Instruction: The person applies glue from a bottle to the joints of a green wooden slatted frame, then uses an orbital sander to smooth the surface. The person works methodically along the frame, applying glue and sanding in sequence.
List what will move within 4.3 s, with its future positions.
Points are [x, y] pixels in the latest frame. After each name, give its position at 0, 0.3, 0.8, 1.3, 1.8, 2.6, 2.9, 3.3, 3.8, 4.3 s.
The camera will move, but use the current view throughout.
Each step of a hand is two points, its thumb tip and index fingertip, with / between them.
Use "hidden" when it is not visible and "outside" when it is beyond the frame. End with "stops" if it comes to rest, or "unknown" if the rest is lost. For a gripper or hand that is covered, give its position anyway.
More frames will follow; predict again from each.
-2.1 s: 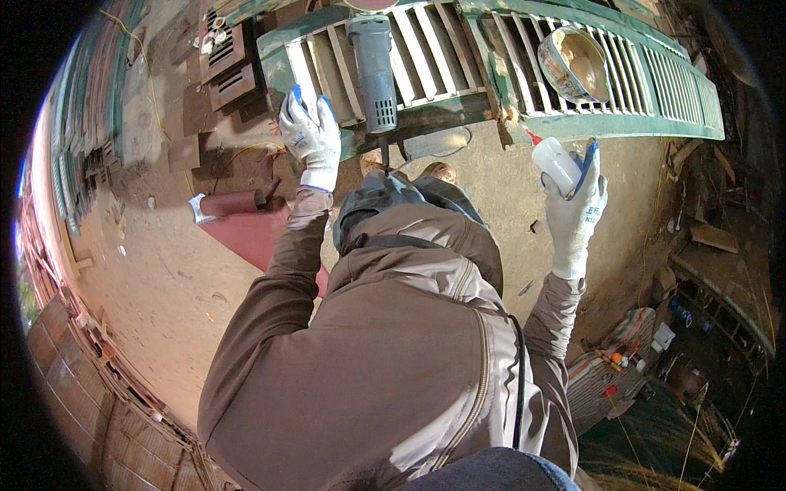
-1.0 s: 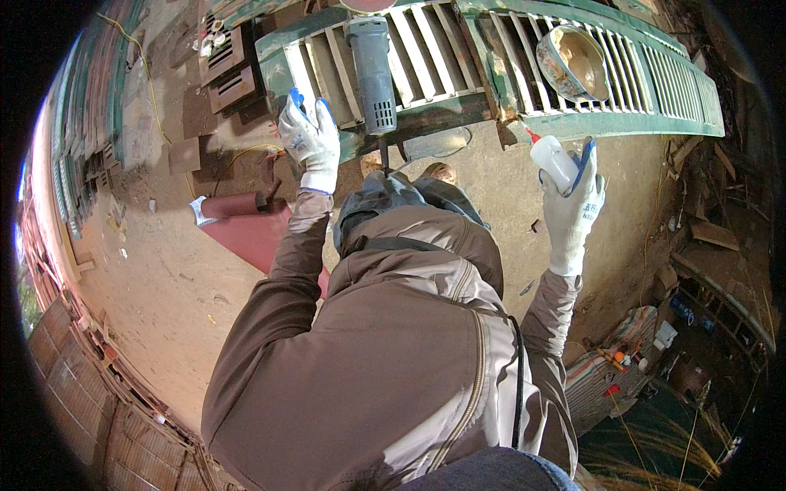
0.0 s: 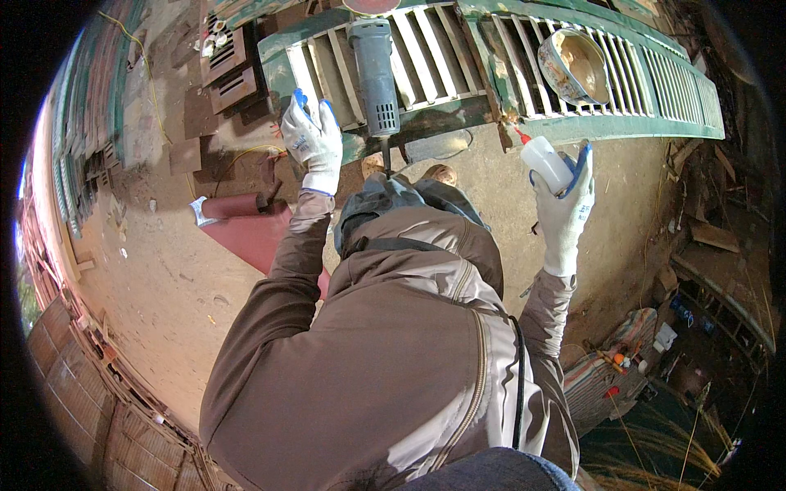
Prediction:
white glue bottle with red nozzle: [545, 162] [551, 175] [541, 177] [547, 179] [567, 207] [572, 229] [570, 233] [569, 231] [571, 231] [571, 221]
left hand: [323, 104]/[297, 93] [324, 103]/[298, 92] [322, 103]/[296, 92] [319, 107]/[304, 99] [565, 54]/[559, 45] [561, 60]/[558, 53] [548, 79]/[546, 64] [507, 108]/[506, 98] [484, 108]/[502, 114] [489, 104]/[508, 108]
right hand: [538, 175]/[586, 144] [551, 186]/[587, 176] [544, 185]/[559, 172] [551, 190]/[565, 177] [568, 217]/[581, 206] [575, 242]/[583, 231] [572, 245]/[580, 234] [572, 244]/[577, 230] [575, 243]/[582, 233] [574, 233]/[583, 222]

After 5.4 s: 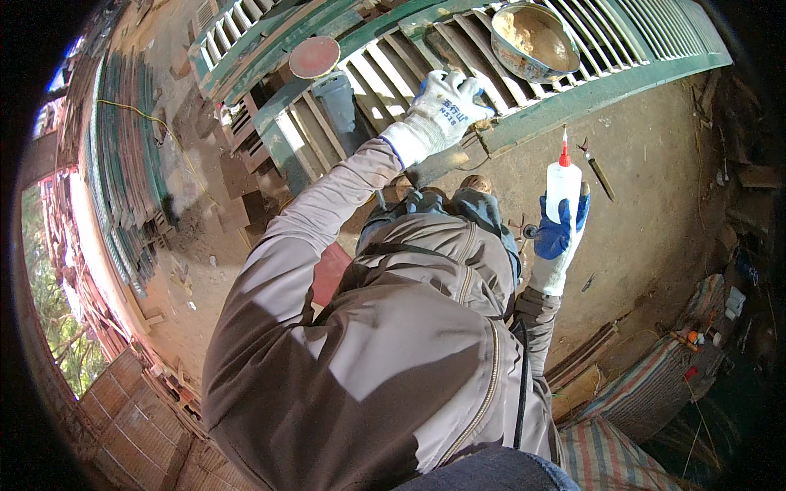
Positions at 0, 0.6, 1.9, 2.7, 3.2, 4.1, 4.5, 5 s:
white glue bottle with red nozzle: [562, 190] [535, 182] [523, 169] [568, 193] [581, 189] [567, 212] [557, 225] [553, 228]
left hand: [474, 112]/[492, 110] [421, 98]/[432, 79] [379, 117]/[370, 116] [519, 38]/[525, 30] [500, 49]/[499, 30] [469, 75]/[479, 71] [458, 108]/[470, 106] [466, 115]/[469, 102]
right hand: [565, 200]/[585, 185] [529, 193]/[580, 176] [516, 176]/[571, 163] [575, 203]/[588, 190] [591, 199]/[599, 187] [573, 224]/[583, 211] [561, 237]/[574, 224] [559, 242]/[572, 228]

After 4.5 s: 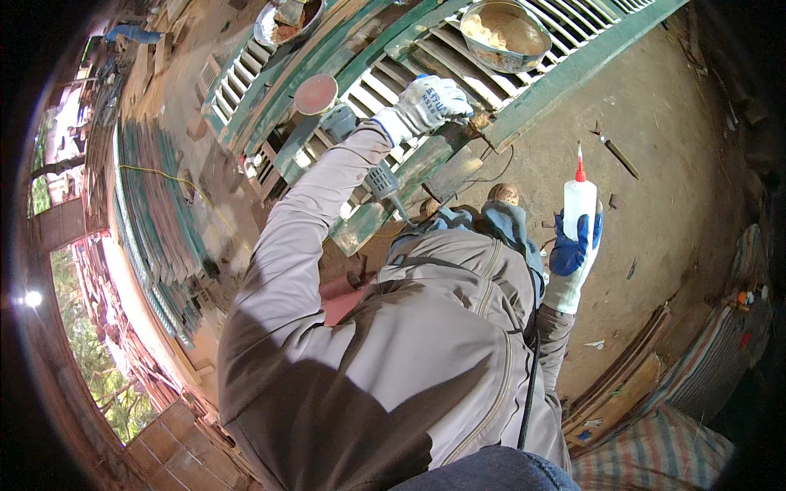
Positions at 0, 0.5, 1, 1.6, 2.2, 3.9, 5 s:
white glue bottle with red nozzle: [580, 206] [576, 211] [582, 211] [582, 210] [577, 202] [578, 193] [566, 192]
left hand: [457, 115]/[468, 110] [466, 120]/[466, 107] [449, 101]/[440, 53] [456, 94]/[411, 47] [457, 94]/[416, 54] [455, 110]/[435, 76] [466, 161]/[452, 158]
right hand: [586, 217]/[596, 202] [584, 221]/[596, 206] [589, 221]/[601, 205] [589, 221]/[600, 205] [584, 212]/[595, 195] [587, 206]/[595, 187] [565, 206]/[586, 185]

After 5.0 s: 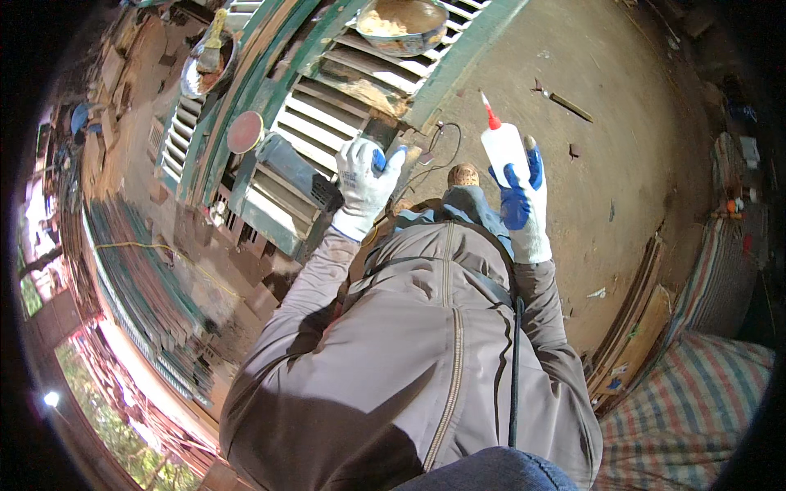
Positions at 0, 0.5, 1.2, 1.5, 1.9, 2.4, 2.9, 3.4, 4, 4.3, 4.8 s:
white glue bottle with red nozzle: [505, 152] [487, 164] [464, 199] [470, 189] [475, 164] [450, 156] [459, 153] [458, 166] [351, 172] [316, 159] [333, 118]
left hand: [398, 152]/[383, 153] [435, 183]/[437, 175] [446, 205]/[457, 187] [452, 197]/[458, 178] [450, 197]/[456, 193] [429, 184]/[425, 155] [433, 176]/[429, 147] [452, 182]/[440, 146] [357, 178]/[335, 155] [313, 168]/[301, 147] [297, 132]/[312, 99]
right hand: [507, 166]/[525, 140] [477, 187]/[532, 150] [448, 222]/[512, 183] [463, 217]/[511, 172] [491, 223]/[531, 171] [520, 221]/[543, 153] [486, 207]/[509, 155] [485, 196]/[492, 145] [388, 21]/[397, 9] [392, 18]/[388, 14] [389, 6]/outside

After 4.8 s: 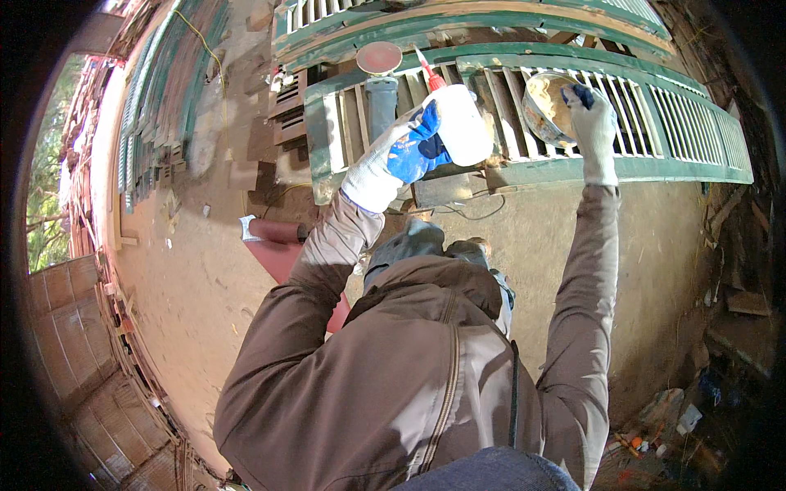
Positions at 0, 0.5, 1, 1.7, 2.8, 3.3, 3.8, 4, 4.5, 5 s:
white glue bottle with red nozzle: [461, 123] [523, 157] [537, 168] [536, 159] [521, 169] [498, 153] [485, 151] stops
left hand: [431, 106]/[459, 94] [498, 133]/[520, 120] [521, 159]/[533, 140] [511, 150]/[532, 137] [497, 153]/[516, 136] [472, 145]/[494, 129] [459, 138]/[485, 126] [461, 140]/[485, 126] [467, 140]/[490, 125] [461, 142]/[483, 123]
right hand: [567, 91]/[576, 90] [572, 169]/[573, 160] [565, 191]/[572, 171] [546, 211]/[580, 175] [546, 212]/[577, 158] [481, 226]/[503, 169] [491, 208]/[522, 152] [470, 218]/[491, 160] [488, 214]/[518, 154] [477, 227]/[494, 171]

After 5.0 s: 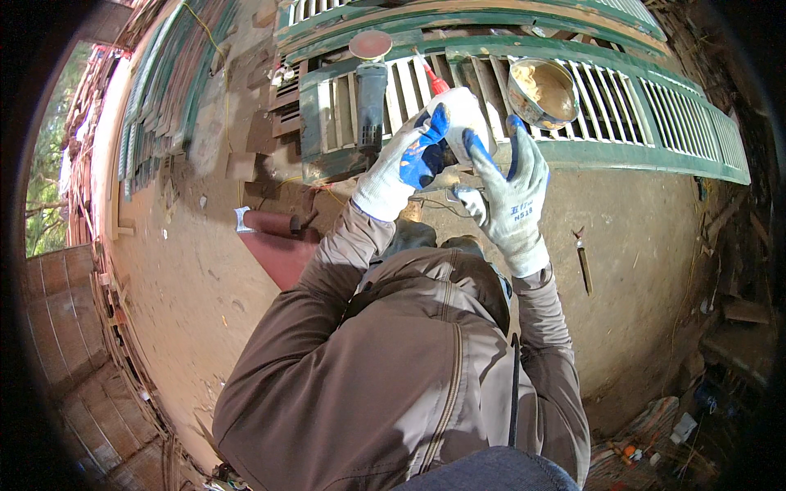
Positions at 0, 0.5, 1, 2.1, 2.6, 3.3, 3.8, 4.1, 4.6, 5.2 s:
white glue bottle with red nozzle: [461, 122] [463, 137] [470, 142] [484, 187] [489, 194] [489, 211] [482, 192] [478, 191] [476, 193] [474, 183]
left hand: [434, 111]/[458, 98] [423, 120]/[464, 110] [439, 128]/[486, 106] [455, 190]/[465, 160] [399, 148]/[414, 118] [463, 146]/[481, 117] [462, 133]/[475, 99] [470, 135]/[484, 105] [466, 152]/[477, 112] [470, 157]/[478, 111]
right hand: [450, 193]/[466, 136] [533, 169]/[530, 141] [503, 191]/[533, 158] [465, 198]/[499, 182] [470, 192]/[499, 197] [468, 207]/[499, 216] [463, 188]/[496, 196] [459, 187]/[491, 195] [457, 190]/[489, 198] [456, 180]/[484, 187]

